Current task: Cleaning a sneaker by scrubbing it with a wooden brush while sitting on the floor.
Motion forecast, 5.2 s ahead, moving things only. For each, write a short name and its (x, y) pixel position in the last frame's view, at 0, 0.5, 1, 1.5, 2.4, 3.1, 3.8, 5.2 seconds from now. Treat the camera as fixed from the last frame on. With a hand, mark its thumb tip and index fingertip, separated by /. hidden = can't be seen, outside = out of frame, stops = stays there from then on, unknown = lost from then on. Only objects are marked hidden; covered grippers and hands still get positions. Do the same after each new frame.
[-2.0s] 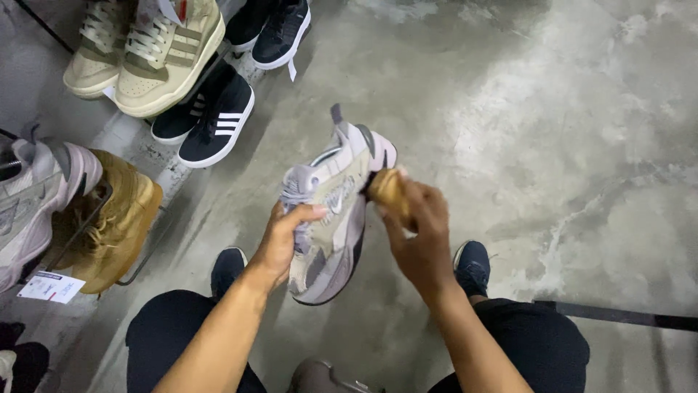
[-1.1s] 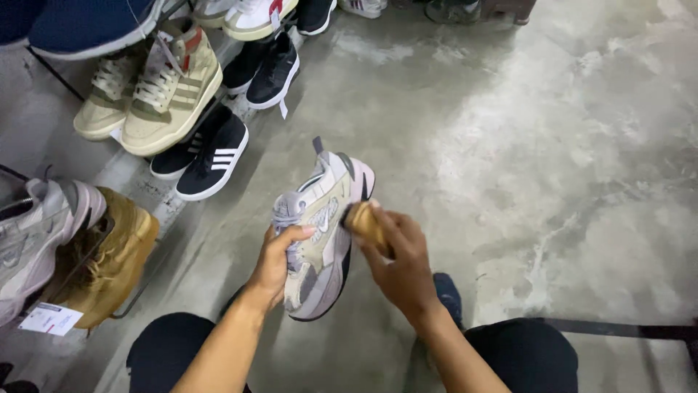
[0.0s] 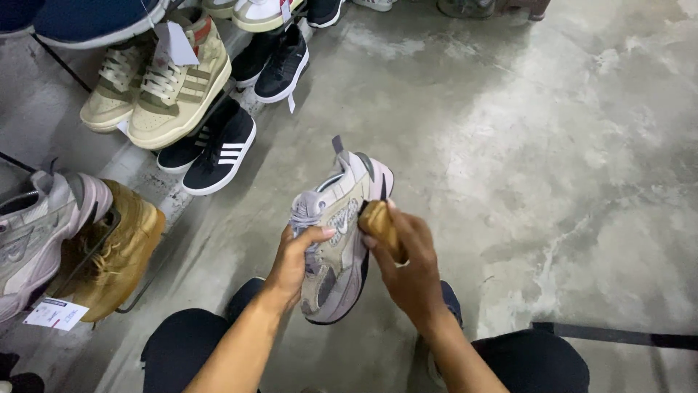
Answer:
gray and lilac sneaker: (341, 234) (336, 232) (336, 234) (339, 235) (345, 252) (345, 251) (341, 243) (335, 233)
wooden shoe brush: (381, 228) (384, 225) (395, 216) (400, 212) (388, 218) (402, 209) (393, 229) (381, 249)
left hand: (337, 225)/(336, 205) (334, 222)/(333, 199) (324, 230)/(337, 204) (338, 227)/(336, 204) (354, 249)/(348, 217) (358, 252)/(349, 225) (343, 239)/(339, 212) (329, 224)/(334, 210)
right hand: (365, 240)/(389, 203) (371, 236)/(395, 201) (381, 227)/(405, 190) (384, 218)/(412, 187) (375, 225)/(398, 191) (388, 215)/(415, 185) (380, 236)/(403, 204) (367, 263)/(381, 221)

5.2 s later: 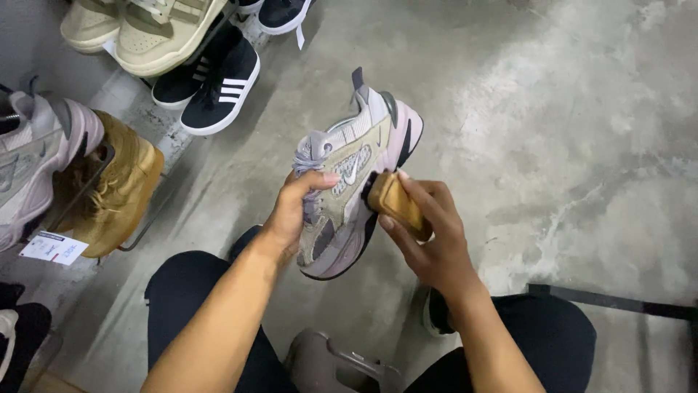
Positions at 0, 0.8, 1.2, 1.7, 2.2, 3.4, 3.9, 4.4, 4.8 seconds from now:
gray and lilac sneaker: (351, 183) (355, 186) (352, 182) (345, 175) (350, 178) (366, 204) (356, 188) (347, 177) (342, 173)
wooden shoe brush: (399, 204) (403, 197) (399, 199) (394, 204) (399, 196) (410, 176) (383, 194) (384, 208) (374, 210)
left hand: (347, 173)/(351, 159) (352, 172)/(359, 158) (352, 170)/(356, 154) (343, 169)/(340, 143) (353, 172)/(348, 150) (361, 163)/(366, 174) (345, 151)/(351, 171) (328, 141)/(335, 162) (323, 136)/(333, 155)
right hand: (382, 219)/(403, 174) (386, 213)/(405, 170) (384, 213)/(401, 168) (381, 217)/(394, 174) (390, 206)/(411, 168) (396, 183)/(425, 147) (369, 203)/(395, 161) (368, 220)/(389, 179) (364, 223)/(381, 182)

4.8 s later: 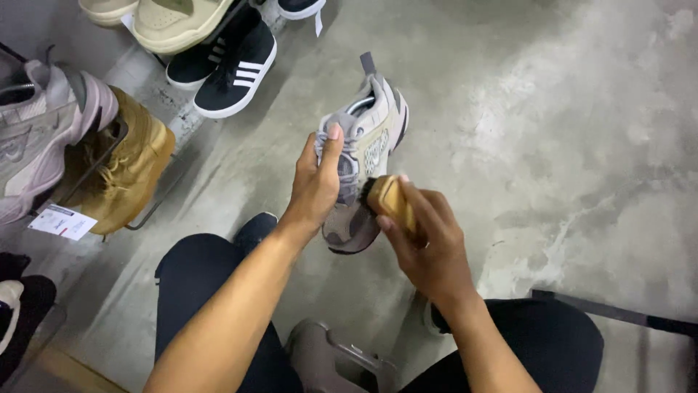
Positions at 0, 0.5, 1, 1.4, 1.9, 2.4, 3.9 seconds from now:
gray and lilac sneaker: (363, 164) (350, 155) (336, 150) (327, 144) (331, 141) (348, 143) (364, 167)
wooden shoe brush: (393, 204) (393, 195) (379, 203) (369, 211) (357, 222) (388, 225) (416, 208)
left hand: (347, 125)/(354, 145) (332, 118)/(339, 138) (320, 118)/(323, 132) (321, 118)/(312, 125) (312, 113)/(313, 124) (312, 113)/(319, 103) (346, 148)/(369, 149)
right hand: (381, 217)/(402, 176) (384, 206)/(408, 170) (368, 213)/(390, 177) (356, 219)/(376, 184) (344, 232)/(361, 197) (375, 238)/(394, 194) (405, 221)/(432, 177)

